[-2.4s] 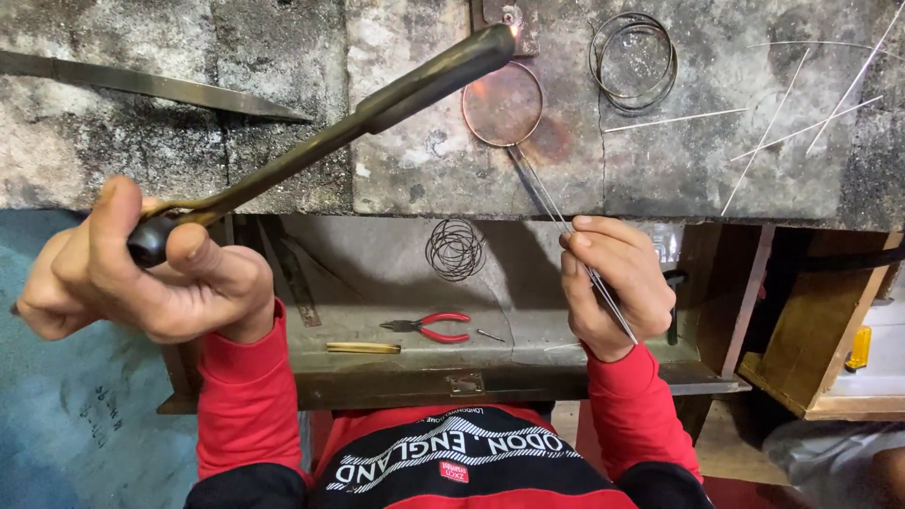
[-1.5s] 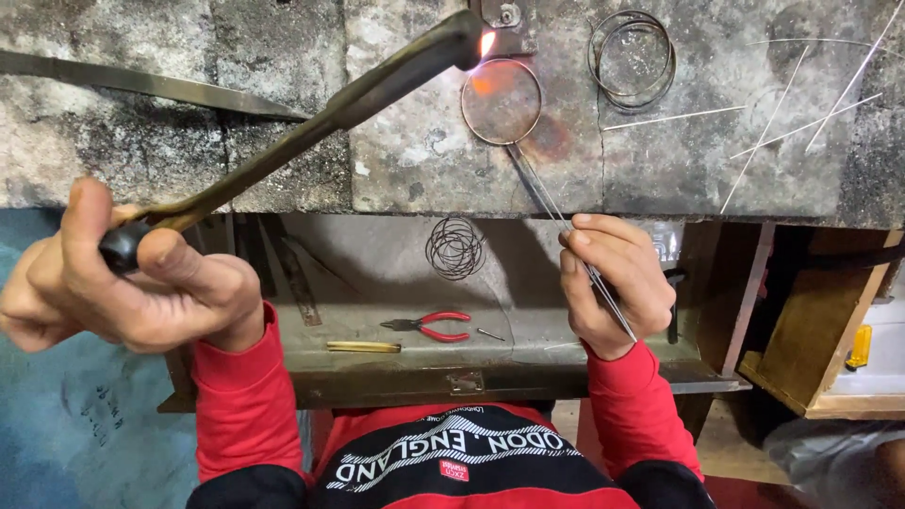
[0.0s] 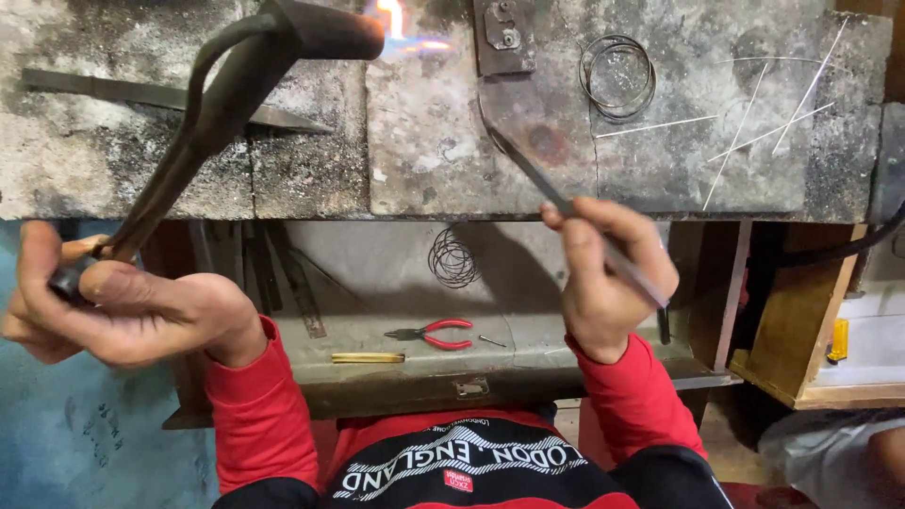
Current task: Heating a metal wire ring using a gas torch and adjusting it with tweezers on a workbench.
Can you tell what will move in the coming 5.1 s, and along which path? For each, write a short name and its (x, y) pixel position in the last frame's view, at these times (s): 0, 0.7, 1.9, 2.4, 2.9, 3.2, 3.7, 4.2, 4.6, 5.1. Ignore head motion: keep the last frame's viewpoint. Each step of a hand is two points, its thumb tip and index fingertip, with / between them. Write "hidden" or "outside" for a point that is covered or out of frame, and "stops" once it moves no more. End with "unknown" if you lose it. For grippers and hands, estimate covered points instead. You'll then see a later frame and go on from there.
gas torch: (191, 148) (257, 151) (244, 154) (301, 148) (316, 184) (300, 189) (313, 196) (296, 182) (302, 184) (329, 199)
long steel tweezers: (573, 215) (612, 211) (616, 219) (592, 206) (583, 237) stops
metal wire ring: (488, 113) (515, 122) hidden (503, 113) stops
left hand: (88, 285)/(41, 235) (149, 258)/(106, 208) (151, 264)/(100, 210) (192, 242)/(152, 190) (194, 253)/(151, 200) (185, 258)/(146, 207) (196, 259)/(154, 208) (185, 256)/(133, 210) (186, 258)/(137, 208) (208, 259)/(172, 212)
right hand: (577, 220)/(585, 208) (610, 211)/(615, 204) (606, 225)/(613, 229) (587, 212)/(599, 206) (577, 236)/(586, 235) stops

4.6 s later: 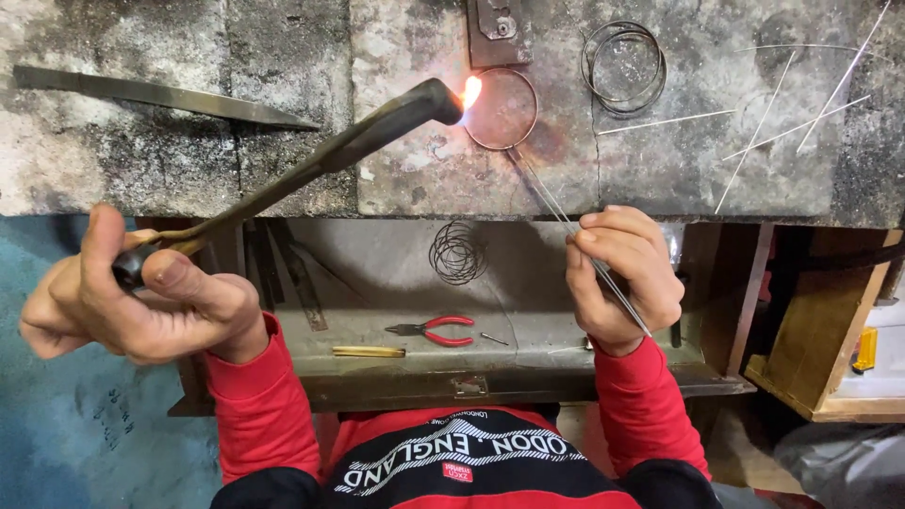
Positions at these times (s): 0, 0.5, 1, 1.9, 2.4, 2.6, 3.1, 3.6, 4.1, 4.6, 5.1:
gas torch: (283, 185) (311, 201) (298, 151) (274, 169) (280, 178) (290, 184) (295, 193) (270, 173) (347, 155) (347, 171) (336, 175)
left hand: (158, 264)/(113, 212) (179, 266)/(149, 215) (180, 240)/(119, 186) (133, 265)/(66, 204) (135, 266)/(85, 201) (146, 266)/(97, 203) (150, 269)/(106, 205) (126, 262)/(74, 200) (222, 232)/(177, 171) (219, 243)/(183, 183) (206, 250)/(166, 187)

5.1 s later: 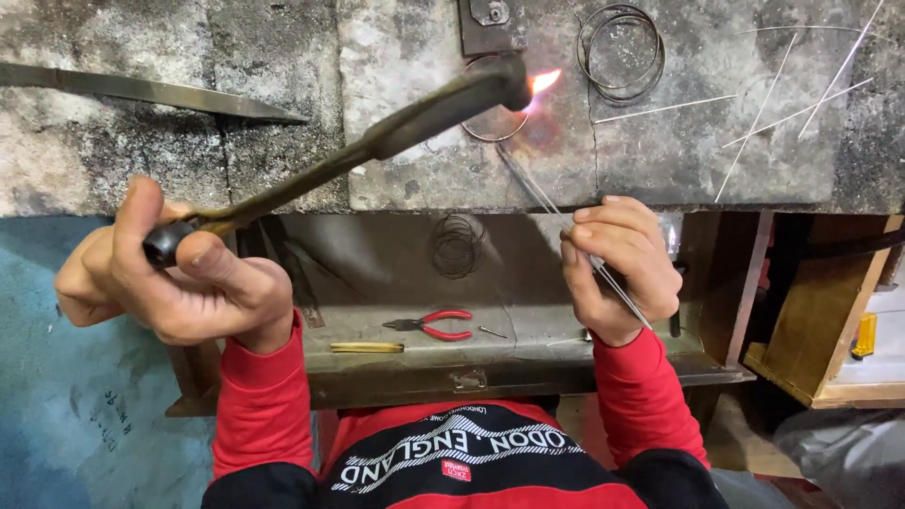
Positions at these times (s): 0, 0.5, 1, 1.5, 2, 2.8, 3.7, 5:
gas torch: (325, 170) (288, 169) (297, 175) (318, 178) (233, 132) (305, 155) (188, 124) (180, 139)
long steel tweezers: (574, 236) (578, 236) (572, 234) (573, 236) (617, 205) (584, 229) (598, 213) (611, 197)
metal wire ring: (493, 99) (493, 99) (493, 99) (493, 99) (493, 99) (513, 109) (532, 87) (537, 80)
left hand: (190, 251)/(147, 186) (152, 240)/(126, 187) (160, 250)/(127, 189) (185, 257)/(140, 191) (128, 238)/(72, 184) (200, 238)/(162, 180) (105, 227)/(71, 167) (95, 254)/(53, 199)
right hand: (567, 236)/(574, 241) (571, 240)/(580, 239) (568, 235)/(571, 239) (567, 235)/(571, 239) (615, 210)/(625, 197) (579, 235)/(585, 244) (593, 207)/(594, 214) (608, 202)/(616, 210)

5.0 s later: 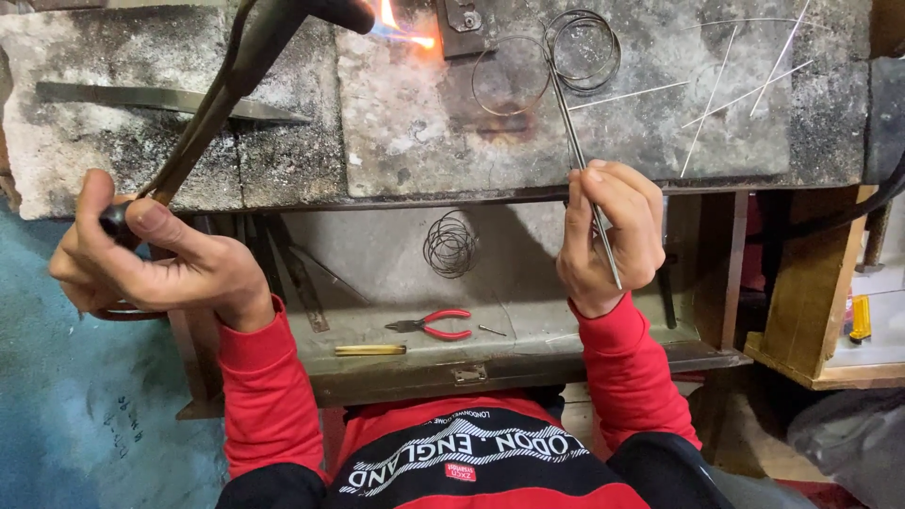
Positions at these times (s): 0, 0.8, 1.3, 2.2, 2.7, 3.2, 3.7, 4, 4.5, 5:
gas torch: (205, 124) (192, 128) (220, 115) (243, 121) (315, 116) (316, 118) (306, 123) (334, 130) (328, 136) (302, 138)
long steel tweezers: (583, 170) (535, 262) (609, 250) (580, 170) (583, 178) (582, 211) (573, 210) (571, 210) stops
metal wire ring: (511, 75) (450, 249) hidden hidden hidden hidden hidden hidden hidden hidden
left hand: (132, 215)/(97, 176) (128, 206)/(100, 171) (147, 207)/(112, 163) (157, 210)/(130, 168) (214, 189)/(183, 142) (212, 186)/(181, 151) (201, 196)/(175, 167) (232, 196)/(201, 164) (230, 221)/(169, 163) (182, 217)/(146, 165)
right hand: (581, 176)/(586, 179) (510, 264)/(504, 256) (580, 244)/(573, 245) (572, 165)/(574, 160) (578, 176)/(585, 166) (574, 208)/(577, 203) (567, 206)/(567, 203) stops

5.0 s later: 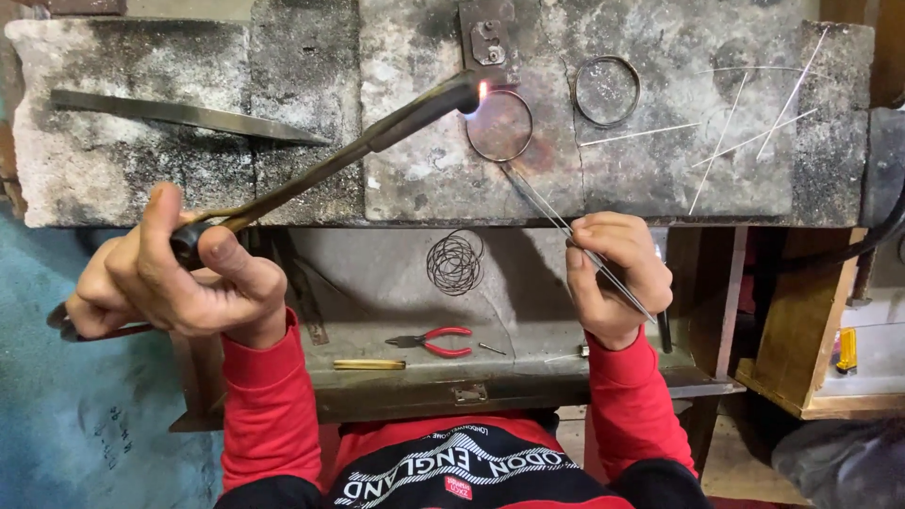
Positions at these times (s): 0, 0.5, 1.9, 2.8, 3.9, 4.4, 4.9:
gas torch: (325, 167) (346, 166) (351, 168) (374, 178) (370, 169) (371, 183) (358, 191)
left hand: (205, 245)/(168, 189) (247, 246)/(202, 195) (235, 235)/(207, 186) (264, 237)/(238, 193) (267, 238)/(237, 193) (259, 244)/(233, 194) (240, 255)/(214, 203)

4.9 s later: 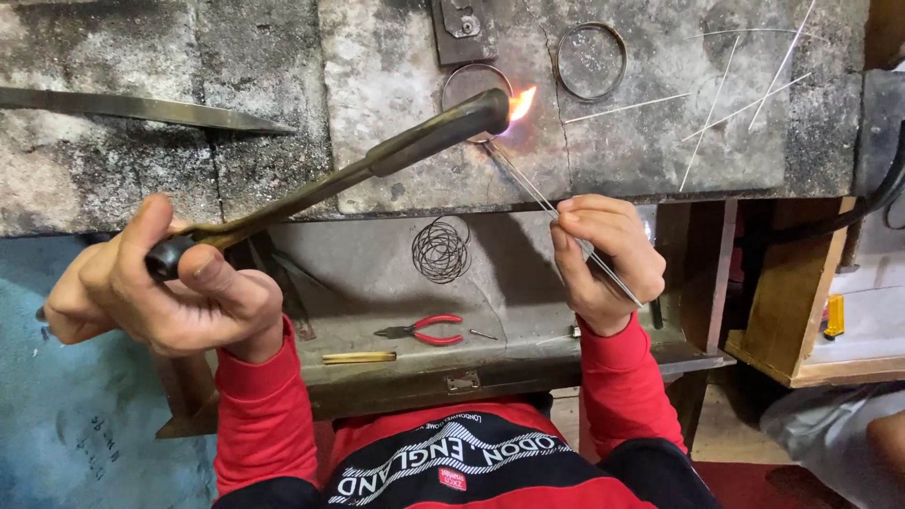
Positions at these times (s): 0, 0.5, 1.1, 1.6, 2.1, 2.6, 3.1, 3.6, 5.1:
gas torch: (325, 185) (297, 191) (307, 150) (331, 149) (336, 178) (312, 186) (338, 176) (291, 183) (314, 155)
left hand: (194, 266)/(165, 207) (160, 270)/(135, 212) (201, 240)/(155, 187) (209, 230)/(165, 173) (203, 244)/(172, 189) (177, 246)/(148, 195) (218, 241)/(183, 190) (159, 248)/(132, 202) (206, 213)/(170, 185)
right hand: (559, 224)/(564, 224) (557, 223)/(563, 224) (558, 221)/(564, 224) (558, 225)/(561, 225) (558, 225)/(563, 226) (558, 225)/(562, 226) (559, 225)/(564, 226) (557, 234)/(563, 233) (566, 244)/(577, 238)

